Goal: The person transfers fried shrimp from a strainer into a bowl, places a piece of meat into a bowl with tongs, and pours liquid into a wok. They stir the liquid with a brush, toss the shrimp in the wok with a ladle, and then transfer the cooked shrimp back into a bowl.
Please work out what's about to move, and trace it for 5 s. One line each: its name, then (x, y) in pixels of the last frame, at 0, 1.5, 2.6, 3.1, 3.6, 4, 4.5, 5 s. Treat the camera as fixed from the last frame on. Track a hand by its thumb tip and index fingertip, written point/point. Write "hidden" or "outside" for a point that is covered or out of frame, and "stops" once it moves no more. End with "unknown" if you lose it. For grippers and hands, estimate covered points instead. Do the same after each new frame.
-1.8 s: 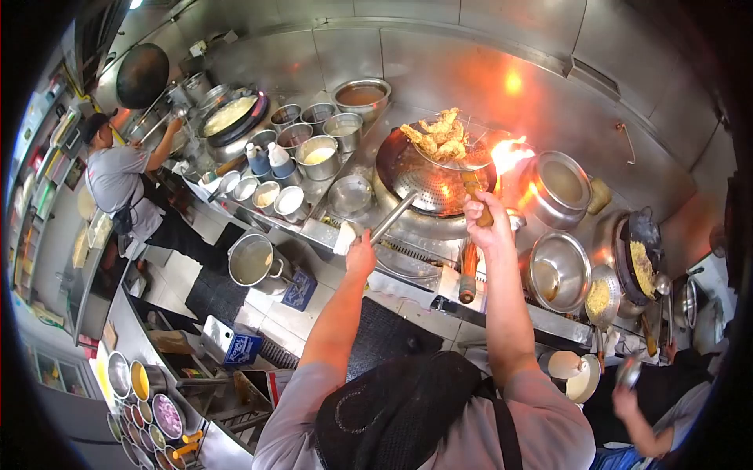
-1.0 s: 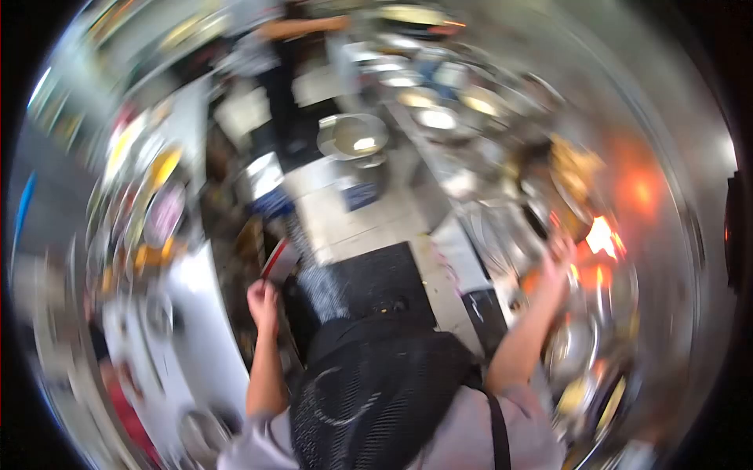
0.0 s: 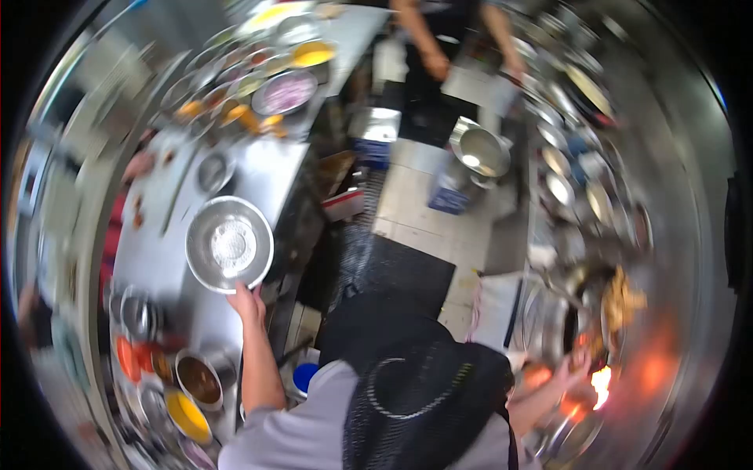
wire spider strainer with wooden handle: (612, 317) (211, 202) (118, 255) (209, 163) (613, 259) (614, 339) (602, 315) (603, 306)
fried shrimp: (622, 301) (221, 211) (188, 243) (187, 247) (187, 247) hidden hidden hidden
steel mixing bowl: (229, 244) (230, 224) (188, 245) (186, 243) (186, 243) hidden hidden hidden
left hand: (241, 278)/(229, 269) (218, 253)/(220, 242) (191, 266)/(197, 267) (195, 276)/(204, 278) (356, 224)/(351, 224) (497, 262)/(497, 256) (548, 268)/(547, 264) (516, 254)/(513, 252)
right hand: (588, 349)/(588, 343) (350, 229)/(334, 204) (223, 239)/(198, 220) (325, 231)/(318, 207) (554, 333)/(565, 321) (568, 359)/(582, 364) (558, 279)/(569, 299) (489, 355)/(488, 359)

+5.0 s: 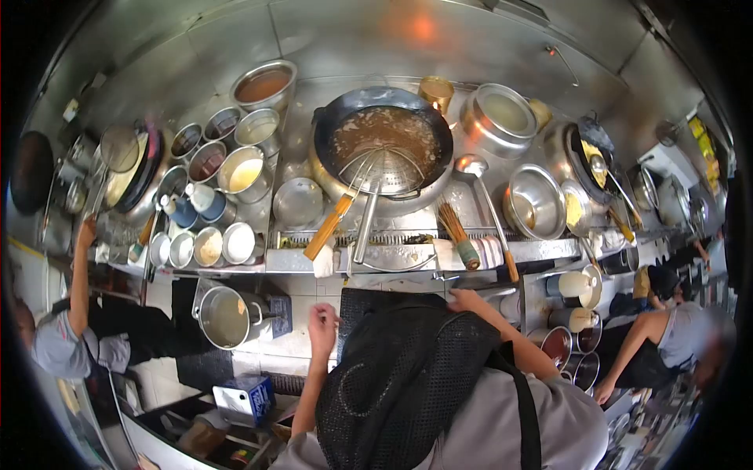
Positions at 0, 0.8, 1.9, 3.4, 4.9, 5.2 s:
wire spider strainer with wooden handle: (376, 179) (376, 179) (372, 172) (415, 150) (564, 205) (555, 205)
perforated steel skimmer: (382, 176) (382, 174) (390, 180) (374, 142) (546, 175) (549, 180)
piece of fried meat: hidden hidden hidden (383, 160) (542, 197) (530, 206)
left hand: (330, 305)/(329, 305) (341, 247)/(335, 240) (296, 222)/(284, 207) (374, 193)/(371, 197) (528, 228)/(523, 213) (531, 230)/(525, 213)
right hand: (446, 301)/(450, 294) (450, 313)/(451, 305) (389, 314)/(384, 295) (441, 190)/(437, 192) (565, 249)/(564, 244) (561, 251)/(564, 244)

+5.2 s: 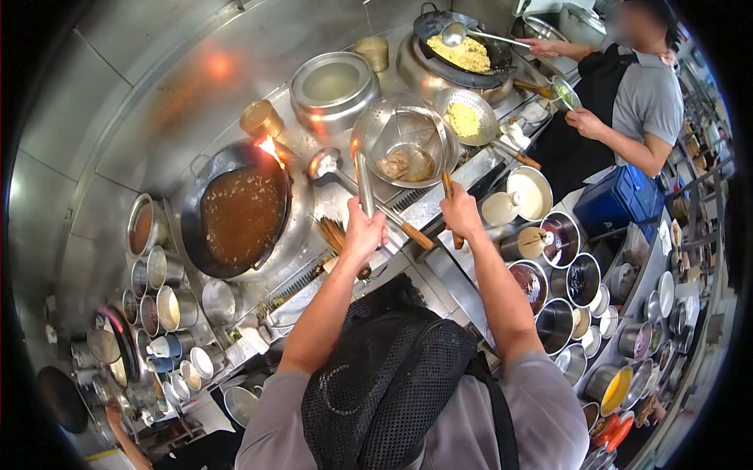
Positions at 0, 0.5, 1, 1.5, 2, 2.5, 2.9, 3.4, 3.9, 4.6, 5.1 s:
wire spider strainer with wooden handle: (414, 148) (415, 148) (415, 142) (405, 146) (233, 204) (210, 312) (219, 317) stops
perforated steel skimmer: (379, 135) (346, 127) (332, 153) (312, 175) (199, 289) (214, 309) stops
metal tongs: hidden hidden hidden hidden hidden hidden hidden hidden (255, 403) (341, 258) (417, 147)
left hand: (382, 211)/(368, 196) (364, 211)/(350, 197) (345, 239)/(336, 227) (318, 268)/(320, 251) (234, 361)/(239, 344) (228, 359)/(234, 348) (272, 401)/(278, 405) (270, 384)/(273, 396) (262, 408)/(259, 412) (297, 360)/(309, 351) (306, 276)/(311, 273)
right hand: (446, 198)/(451, 183) (465, 201)/(466, 180) (470, 163)/(463, 146) (474, 162)/(461, 140) (309, 269)/(301, 264) (233, 341)/(238, 345) (235, 361)/(241, 365) (316, 375)/(329, 374) (301, 398)/(303, 385) (309, 299)/(317, 293) (445, 152)/(433, 126)

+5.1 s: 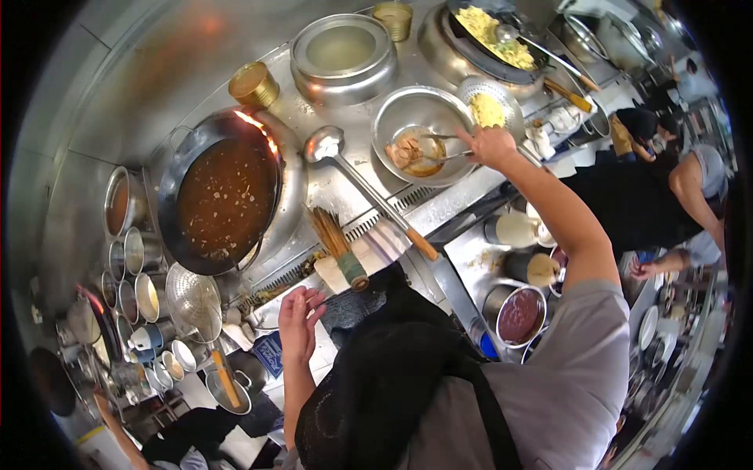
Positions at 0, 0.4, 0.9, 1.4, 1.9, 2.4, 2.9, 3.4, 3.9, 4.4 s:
piece of fried meat: (405, 152) (407, 146) (413, 130) (431, 142) (430, 146) (420, 137) (416, 135) (413, 134) (410, 154) (410, 154)
metal tongs: (438, 146) (426, 138) (435, 141) (456, 140) (443, 152) (428, 153) (439, 155) (425, 133) (427, 144) (325, 288)
left hand: (298, 294)/(303, 287) (292, 289)/(298, 284) (287, 270)/(296, 265) (287, 270)/(293, 265) (281, 270)/(286, 265) (270, 278)/(275, 273) (276, 272)/(280, 268) (283, 267)/(288, 262) (265, 303)/(269, 297) (263, 359)/(264, 349)
right hand: (470, 157)/(461, 124) (445, 148)/(430, 126) (437, 135)/(450, 150) (462, 136)/(483, 143) (458, 159)/(464, 155) (439, 155)/(449, 156) (445, 144)/(447, 162) (431, 137)/(440, 141) (433, 145)/(445, 144) (348, 291)/(342, 283)

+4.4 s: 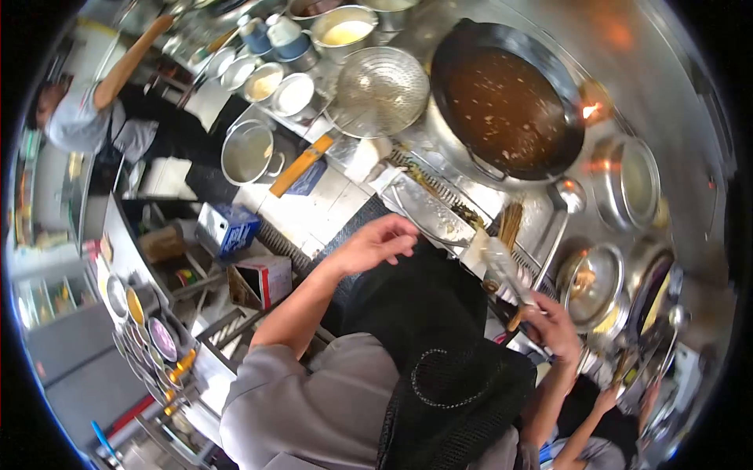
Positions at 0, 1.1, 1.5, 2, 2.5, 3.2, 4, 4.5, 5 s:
metal tongs: (513, 280) (271, 197) hidden hidden hidden hidden hidden hidden hidden
long steel ladle: (558, 233) (558, 233) (558, 233) (558, 233) (558, 233) (555, 239) (560, 242) (571, 324) (562, 303)
folded white cloth: (366, 157) (366, 157) (366, 157) (366, 157) (366, 157) (366, 157) (361, 169) (382, 166) (379, 172)
left hand: (409, 237)/(415, 231) (303, 359)/(303, 361) (222, 288)/(224, 286) (291, 180)/(284, 162) (322, 192)/(314, 176) (338, 160)/(329, 144) (370, 167)/(377, 154) (386, 173)/(382, 159) (319, 163)/(308, 142)
right hand: (527, 309)/(523, 294) (270, 203)/(275, 201) (225, 212)/(225, 200) (486, 280)/(498, 276) (489, 296)/(495, 290) (515, 298)/(527, 293) (518, 312)/(518, 315) (526, 359)/(527, 365) (522, 344)/(517, 350)

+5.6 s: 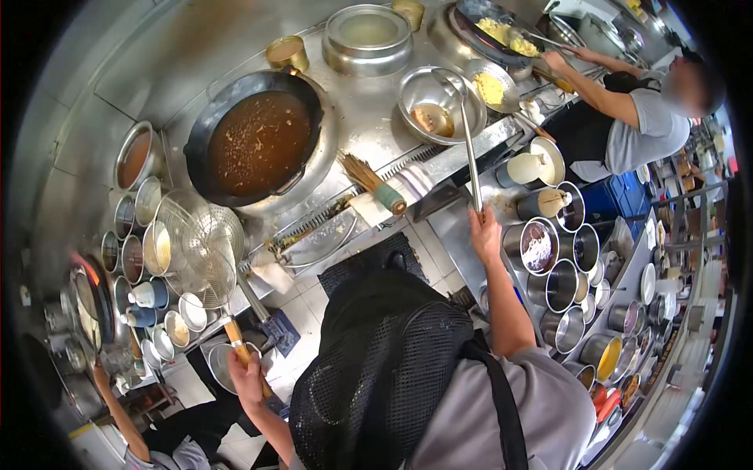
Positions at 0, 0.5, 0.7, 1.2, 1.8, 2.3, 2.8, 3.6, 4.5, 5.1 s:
wire spider strainer with wooden handle: (195, 253) (343, 107) (345, 93) (371, 84) (440, 106) stops
long steel ladle: (466, 129) (464, 144) (460, 149) (476, 141) (494, 131) (487, 116) (432, 62) (357, 94) (439, 103) (391, 66)
folded white cloth: (273, 275) (273, 275) (273, 275) (273, 275) (273, 275) (273, 275) (273, 275) (251, 252) (283, 231) (285, 193)
left hand: (252, 349)/(247, 348) (341, 226)/(329, 220) (352, 208)/(336, 201) (378, 182)/(363, 177) (453, 167)/(434, 165) (394, 190)/(379, 179) (267, 282)/(254, 287) (243, 244)/(247, 235) (265, 219)/(274, 212) (276, 183)/(283, 177)
right hand: (473, 209)/(480, 207) (501, 215)/(501, 222) (507, 208)/(509, 215) (511, 217)/(512, 214) (508, 215)/(513, 213) (504, 194)/(501, 194) (451, 167)/(454, 170) (394, 192)/(399, 188) (468, 197)/(474, 196) (417, 163)/(425, 160)

